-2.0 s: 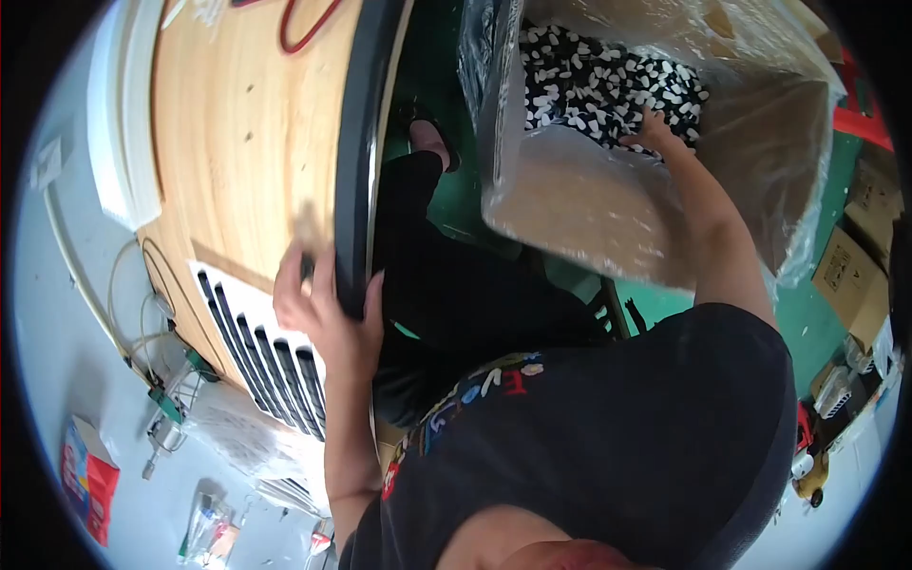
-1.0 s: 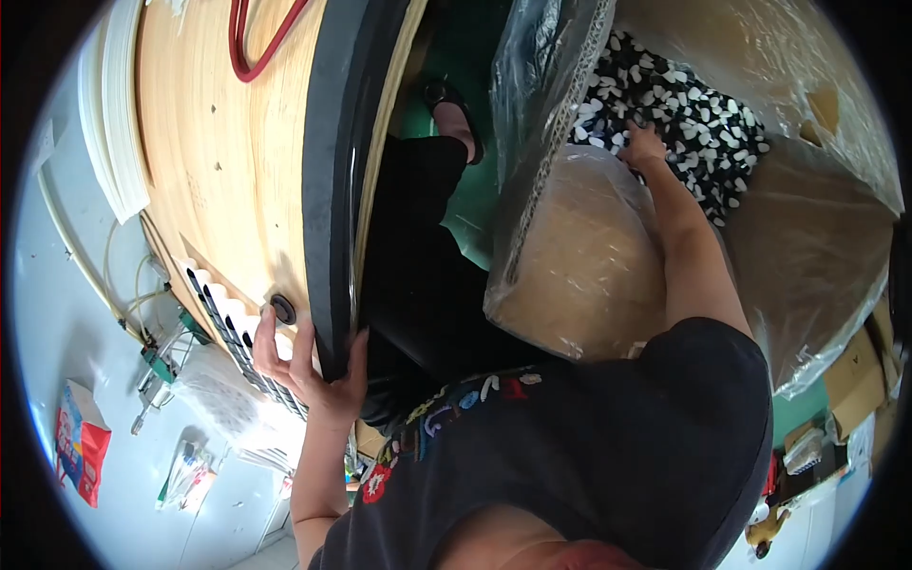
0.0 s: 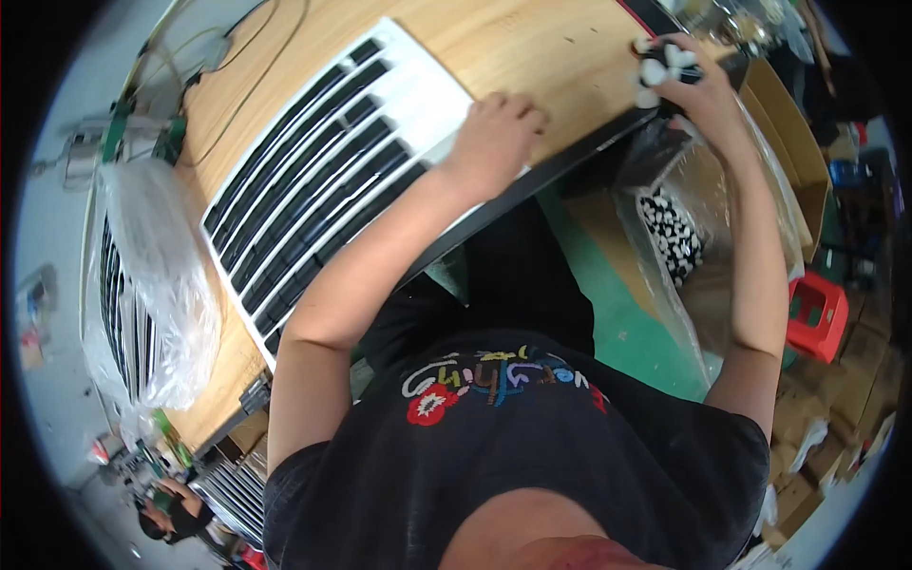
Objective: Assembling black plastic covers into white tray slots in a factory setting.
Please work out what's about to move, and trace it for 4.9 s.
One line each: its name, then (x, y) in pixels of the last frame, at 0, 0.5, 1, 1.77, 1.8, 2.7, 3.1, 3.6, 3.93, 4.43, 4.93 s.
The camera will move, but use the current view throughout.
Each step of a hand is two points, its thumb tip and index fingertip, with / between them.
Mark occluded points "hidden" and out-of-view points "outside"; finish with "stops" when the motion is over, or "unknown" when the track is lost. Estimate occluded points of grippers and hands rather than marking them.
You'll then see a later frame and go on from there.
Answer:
handful of black-and-white inserts: (664, 68) (543, 60) (557, 62) stops
black plastic cover: (359, 110) (359, 110) (410, 103) (433, 134) (432, 136) (459, 196) (481, 113) (497, 94) stops
black insert with white tip: hidden hidden (514, 57) (455, 117) (455, 120) (480, 191) (509, 112) hidden hidden hidden hidden
black plastic cover: (365, 51) (374, 48) (362, 47) (362, 47) (362, 47) (362, 47) (362, 47) (362, 43) (349, 47) (268, 404) (214, 417)
black insert with white tip: hidden hidden hidden hidden hidden hidden hidden (567, 52) (556, 36) (487, 43) (414, 106)
left hand: (533, 139)/(541, 122) (376, 71)/(389, 55) (428, 102)/(409, 84) (436, 131)/(437, 118) (438, 132)/(438, 120) (470, 195)/(464, 188) (441, 93)/(443, 95) (366, 50)/(373, 39) (353, 51)/(350, 43) (268, 410)/(262, 392) (207, 436)/(207, 435)
right hand: (655, 77)/(660, 42) (563, 93)/(525, 27) (507, 59)/(504, 43) (471, 117)/(475, 122) (469, 124)/(476, 130) (481, 207)/(507, 210) (508, 118)/(531, 135) (569, 51)/(578, 50) (553, 48)/(569, 40) (499, 51)/(515, 48) (412, 128)/(417, 119)

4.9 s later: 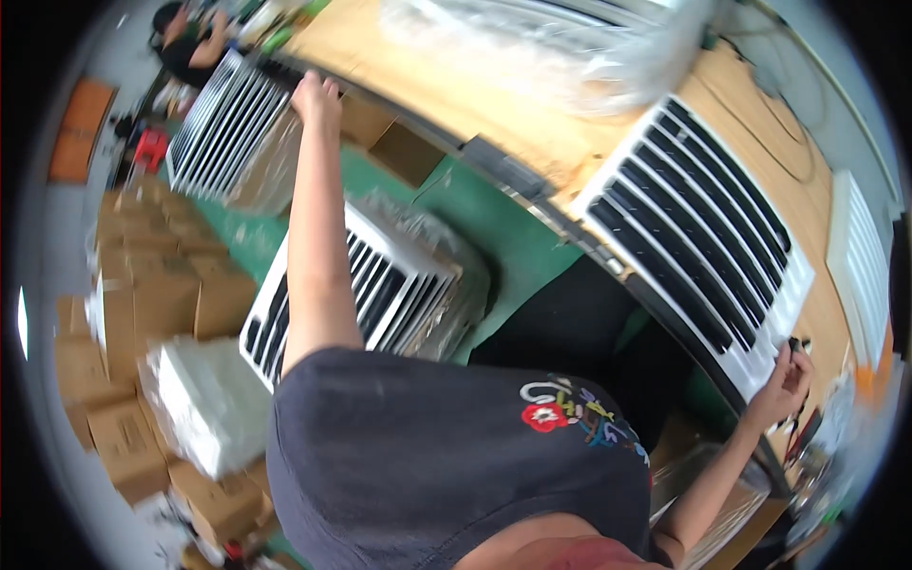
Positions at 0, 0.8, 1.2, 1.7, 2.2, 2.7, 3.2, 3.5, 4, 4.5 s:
black plastic cover: (762, 379) (762, 379) (762, 379) (762, 379) (762, 379) (762, 379) (762, 379) (762, 376) (726, 330) (664, 266)
black plastic cover: (774, 359) (774, 359) (774, 359) (774, 359) (774, 359) (774, 359) (774, 359) (774, 359) (725, 312) (641, 248)
black insert with white tip: (797, 345) (774, 364) (784, 321) (762, 340) (738, 351) (727, 375) (713, 370) hidden hidden hidden
black plastic cover: hidden outside (780, 195) (731, 351) (722, 348) (719, 361) (712, 364) (721, 352) (540, 310) (242, 307)
left hand: (296, 82)/(296, 80) outside (770, 155)/(770, 121) (747, 337)/(748, 311) (726, 371)/(730, 339) (726, 370)/(723, 360) (711, 365)/(707, 360) (714, 344)/(713, 343) (545, 318)/(544, 301) (242, 304)/(237, 300)
right hand: (783, 342)/(788, 345) (773, 369)/(775, 368) (786, 337)/(788, 332) (765, 353)/(766, 353) (739, 364)/(738, 365) (721, 383)/(728, 396) (713, 381)/(715, 391) (763, 372)/(767, 366) (753, 336)/(765, 325) (647, 256)/(656, 229)

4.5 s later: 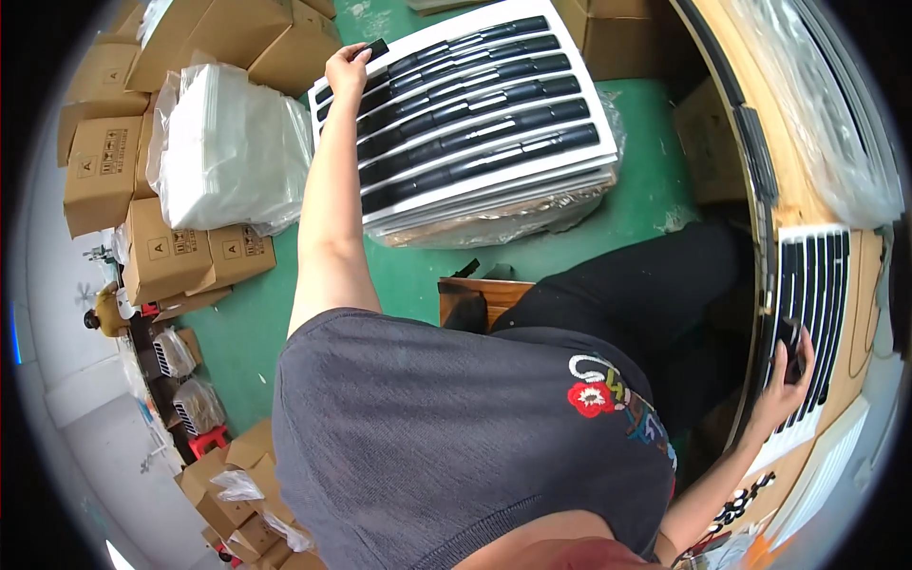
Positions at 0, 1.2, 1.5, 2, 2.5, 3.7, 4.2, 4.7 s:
black plastic cover: (792, 365) (576, 79) (560, 73) (504, 31) (455, 25) hidden hidden hidden
black plastic cover: (789, 335) (420, 43) (415, 46) (399, 42) hidden hidden hidden hidden
black plastic cover: (370, 51) (357, 69) (354, 74) (354, 74) hidden hidden hidden hidden
left hand: (370, 51)/(366, 45) (414, 41)/(415, 36) (420, 45)/(431, 37) (495, 48)/(497, 35) (451, 27)/(459, 22) unknown
right hand: (787, 344)/(805, 333) (570, 80)/(575, 70) (564, 74)/(570, 67) (558, 69)/(562, 44) (668, 146)/(660, 128) (785, 367)/(784, 358) (785, 387)/(785, 379) (763, 474)/(767, 471)

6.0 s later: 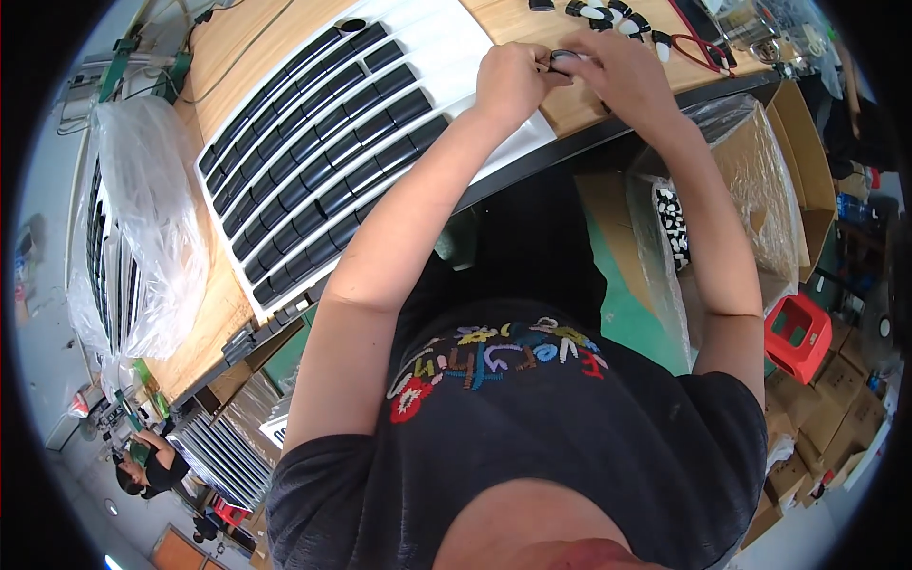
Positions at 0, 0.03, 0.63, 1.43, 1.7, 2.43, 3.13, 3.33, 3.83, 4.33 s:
black plastic cover: (561, 63) (561, 63) (546, 72) (530, 48) stops
black plastic cover: hidden hidden hidden (507, 99) (480, 112) (463, 128) (448, 113) (463, 131) (497, 189) (453, 178)
black insert with white tip: hidden hidden hidden (594, 81) (579, 69) (515, 66) (504, 100) (504, 117) (536, 177) (484, 161)
left hand: (568, 82)/(547, 69) (567, 82)/(547, 69) (570, 80)/(560, 74) (488, 68)/(513, 85) (493, 128)/(493, 111) (456, 108)/(465, 96) (430, 107)/(443, 97) (453, 120)/(456, 107) (507, 172)/(523, 161) (455, 164)/(456, 157)
right hand: (569, 51)/(574, 36) (568, 47)/(576, 35) (540, 21)/(556, 32) (596, 98)/(619, 89) (588, 78)/(606, 58) (517, 60)/(511, 41) (537, 97)/(524, 97) (525, 107)/(517, 105) (520, 67)/(460, 123) (448, 64)/(436, 94)

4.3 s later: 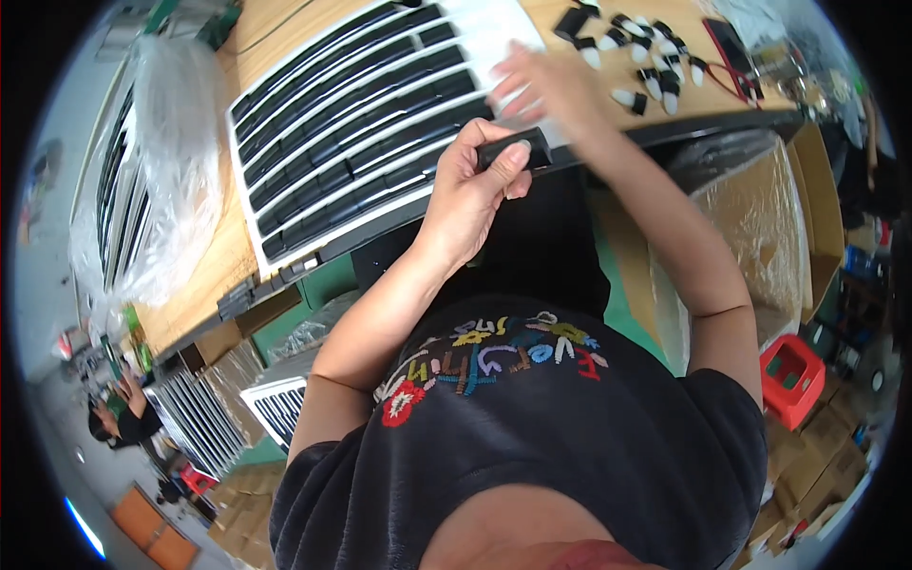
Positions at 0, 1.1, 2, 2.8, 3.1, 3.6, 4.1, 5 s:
black plastic cover: (570, 23) outside (233, 401) (250, 412) (253, 421) (253, 421) (253, 421) hidden
black plastic cover: (513, 151) (272, 413) (256, 444) hidden hidden hidden hidden hidden
left hand: (514, 141)/(514, 136) (271, 415)/(267, 414) (244, 400)/(241, 392) (256, 398)/(250, 390) (264, 445)/(259, 442) (333, 492)/(326, 491) (287, 466)/(272, 464) (99, 124)/(94, 114)
right hand: (516, 53)/(496, 80) outside (230, 394)/(230, 389) (287, 339)/(291, 337) (298, 323)/(302, 321) (315, 323)/(318, 320) (321, 335)/(326, 334) (342, 270)/(341, 269)

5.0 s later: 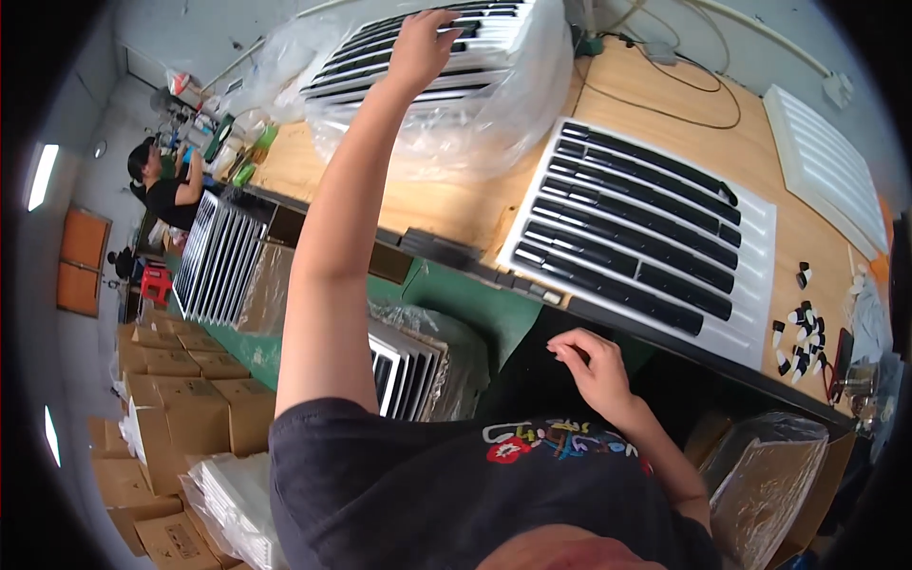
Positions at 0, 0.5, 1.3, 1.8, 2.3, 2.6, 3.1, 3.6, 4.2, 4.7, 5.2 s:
black plastic cover: (459, 30) (455, 8) (712, 284) (704, 318) (640, 315) (385, 267) (312, 310) (321, 316) hidden hidden hidden
black insert with white tip: (782, 363) (782, 363) (758, 292) (718, 329) (657, 319) hidden hidden hidden hidden hidden hidden
black plastic cover: (688, 322) (688, 322) (688, 322) hidden hidden hidden hidden hidden hidden (707, 302) (719, 308)
black insert with white tip: (778, 332) (778, 332) (778, 332) (778, 332) (778, 332) (778, 332) (778, 332) (778, 332) (778, 332) (789, 343) (758, 325)
left hand: (456, 30)/(456, 16) (461, 3)/(461, 7) (719, 287)/(717, 278) (714, 323)/(713, 317) (651, 321)/(648, 314) (403, 260)/(391, 260) (315, 310)/(312, 300) (319, 314)/(309, 303) (436, 255)/(427, 234) (697, 305)/(716, 309) (730, 323)/(728, 299)
right hand: (561, 346)/(557, 344) (715, 348)/(709, 346) (777, 304)/(770, 308) (721, 340)/(733, 350) (654, 333)/(669, 343) (649, 287)/(640, 282) (614, 296)/(608, 299) (612, 306)/(605, 308) (728, 315)/(724, 308) (797, 342)/(800, 353) (761, 336)/(761, 339)

